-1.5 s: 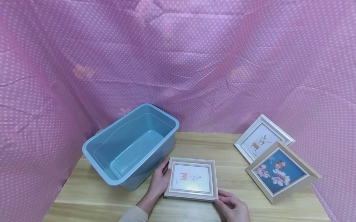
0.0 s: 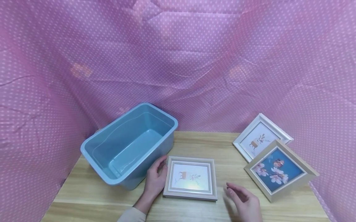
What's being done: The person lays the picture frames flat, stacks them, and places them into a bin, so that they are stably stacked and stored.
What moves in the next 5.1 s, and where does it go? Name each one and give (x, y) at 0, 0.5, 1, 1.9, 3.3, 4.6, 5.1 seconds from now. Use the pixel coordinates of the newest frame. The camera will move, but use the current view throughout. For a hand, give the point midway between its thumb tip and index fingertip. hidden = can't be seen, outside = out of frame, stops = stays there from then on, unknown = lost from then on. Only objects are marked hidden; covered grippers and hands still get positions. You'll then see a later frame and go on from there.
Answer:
left hand: (165, 160) (175, 158) (186, 157) (206, 159) (234, 163) (231, 161) (230, 160)
right hand: (225, 186) (240, 178) (253, 176) (284, 177) (311, 185) (301, 183) (307, 186)

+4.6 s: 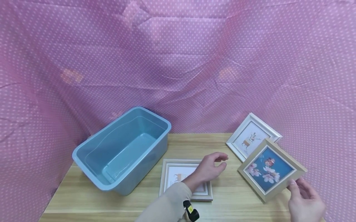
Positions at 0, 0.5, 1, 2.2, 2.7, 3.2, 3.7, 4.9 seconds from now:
wooden picture frame with blue butterfly and flower print: (269, 169) (271, 172) (263, 173) (236, 161) (227, 160) (223, 161) (223, 161) (220, 161)
left hand: (224, 160) (223, 159) (222, 159) (210, 159) (204, 157) (201, 159) (199, 160) (194, 175)
right hand: (292, 178) (297, 180) (287, 178) (259, 160) (251, 156) (244, 154) (244, 155) (241, 155)

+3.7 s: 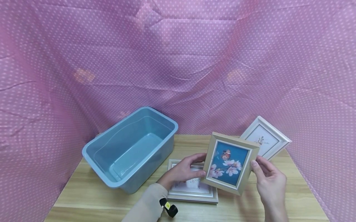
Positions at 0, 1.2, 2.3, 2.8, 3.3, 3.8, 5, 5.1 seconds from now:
wooden picture frame with blue butterfly and flower print: (229, 163) (226, 163) (219, 162) (216, 165) (214, 168) (213, 168) (208, 167) (207, 167)
left hand: (205, 162) (199, 176) (191, 171) (187, 173) (184, 173) (182, 173) (172, 167) (172, 166)
right hand: (251, 158) (248, 158) (243, 154) (243, 151) (241, 152) (241, 152) (239, 162) (238, 163)

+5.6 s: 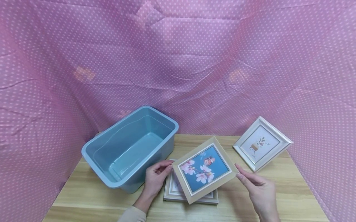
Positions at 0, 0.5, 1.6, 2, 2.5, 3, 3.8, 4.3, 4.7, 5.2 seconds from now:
wooden picture frame with blue butterfly and flower print: (204, 170) (202, 170) (196, 173) (194, 175) (192, 177) stops
left hand: (170, 165) (168, 162) (168, 158) (168, 158) (168, 159) (168, 160) (168, 160) (169, 159) (171, 159) (174, 158)
right hand: (235, 172) (231, 178) (221, 191) (218, 195) (216, 197) (214, 197) (214, 195) (218, 189) (223, 184) (230, 177)

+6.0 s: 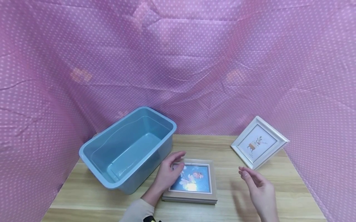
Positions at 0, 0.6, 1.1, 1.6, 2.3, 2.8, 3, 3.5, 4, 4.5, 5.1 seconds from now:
left hand: (182, 157) (188, 157) (194, 157) (199, 158) (210, 159) (215, 160) (217, 160) stops
right hand: (240, 169) (251, 166) (256, 164) (263, 162) (272, 161) (279, 156) (280, 152) (282, 145) (280, 144) (281, 145) (286, 146)

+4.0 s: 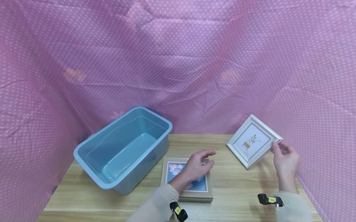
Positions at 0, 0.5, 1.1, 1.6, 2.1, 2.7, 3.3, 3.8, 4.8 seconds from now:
white picture frame with deer print: (253, 141) (253, 142) (256, 144) (254, 145) (252, 145) (249, 147) (245, 147) (243, 148) (237, 152)
right hand: (274, 142) (274, 143) (280, 144) (281, 143) (280, 140) (279, 139) (275, 138) (273, 137) (265, 138)

